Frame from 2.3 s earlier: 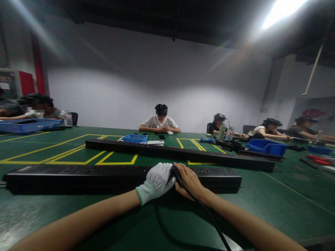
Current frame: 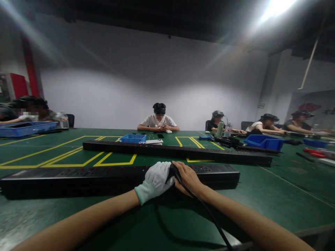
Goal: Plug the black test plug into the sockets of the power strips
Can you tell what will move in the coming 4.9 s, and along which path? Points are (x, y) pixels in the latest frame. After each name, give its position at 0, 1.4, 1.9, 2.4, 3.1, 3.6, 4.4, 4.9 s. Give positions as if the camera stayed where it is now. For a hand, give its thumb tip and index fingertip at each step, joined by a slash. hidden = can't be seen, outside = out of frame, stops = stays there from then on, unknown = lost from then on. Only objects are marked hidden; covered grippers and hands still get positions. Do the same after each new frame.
left hand: (171, 176)/(171, 165) (171, 175)/(172, 166) (171, 175)/(172, 166) (171, 176)/(172, 165) (171, 176)/(172, 165) (171, 176)/(172, 165) (171, 176)/(172, 165) (171, 184)/(172, 165)
right hand: (177, 178)/(173, 162) (176, 178)/(172, 163) (177, 178)/(172, 163) (177, 179)/(172, 162) (177, 181)/(172, 163) (178, 182)/(172, 163) (178, 181)/(173, 163) (174, 170)/(173, 165)

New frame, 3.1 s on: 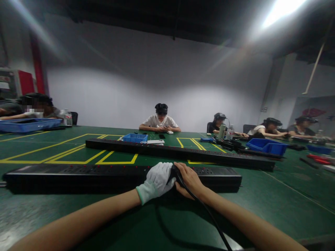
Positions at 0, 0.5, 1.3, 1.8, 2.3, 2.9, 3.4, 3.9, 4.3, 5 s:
black test plug with cable: (174, 171) (175, 170) (175, 171) (176, 169) (180, 162) (166, 159) (163, 164) (163, 168) (166, 169) (191, 169)
long black power strip: (127, 178) (127, 178) (127, 178) (127, 178) (127, 178) (127, 178) (127, 178) (127, 176) (130, 175) (149, 177)
left hand: (173, 176)/(174, 166) (173, 176)/(173, 166) (173, 177)/(174, 166) (173, 184)/(174, 166) (170, 185)/(174, 164) (158, 180)/(161, 164) (158, 179)/(160, 167) (159, 181)/(159, 166) (161, 180)/(161, 164) (189, 185)/(183, 168)
right hand: (179, 182)/(174, 163) (179, 183)/(174, 164) (179, 182)/(175, 163) (176, 171)/(174, 165) (180, 160)/(180, 156) (163, 163)/(164, 156) (161, 166)/(161, 161) (160, 179)/(162, 159) (164, 178)/(168, 159) (191, 179)/(188, 164)

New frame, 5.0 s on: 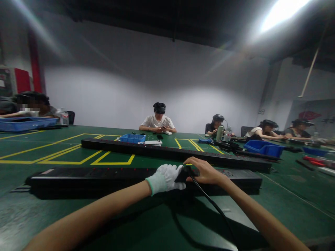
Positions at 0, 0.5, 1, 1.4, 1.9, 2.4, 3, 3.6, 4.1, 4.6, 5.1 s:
left hand: (186, 187)/(180, 169) (182, 185)/(185, 167) (182, 177)/(185, 168) (181, 176)/(184, 167) (180, 175)/(184, 167) (180, 174)/(184, 167) stops
right hand: (188, 181)/(185, 165) (184, 172)/(182, 168) (185, 173)/(183, 165) (185, 173)/(183, 167) (185, 174)/(183, 169) (184, 176)/(182, 169) (184, 174)/(182, 173) (184, 172)/(182, 173) (184, 174)/(182, 173) (182, 176)/(181, 172) (182, 175)/(183, 174)

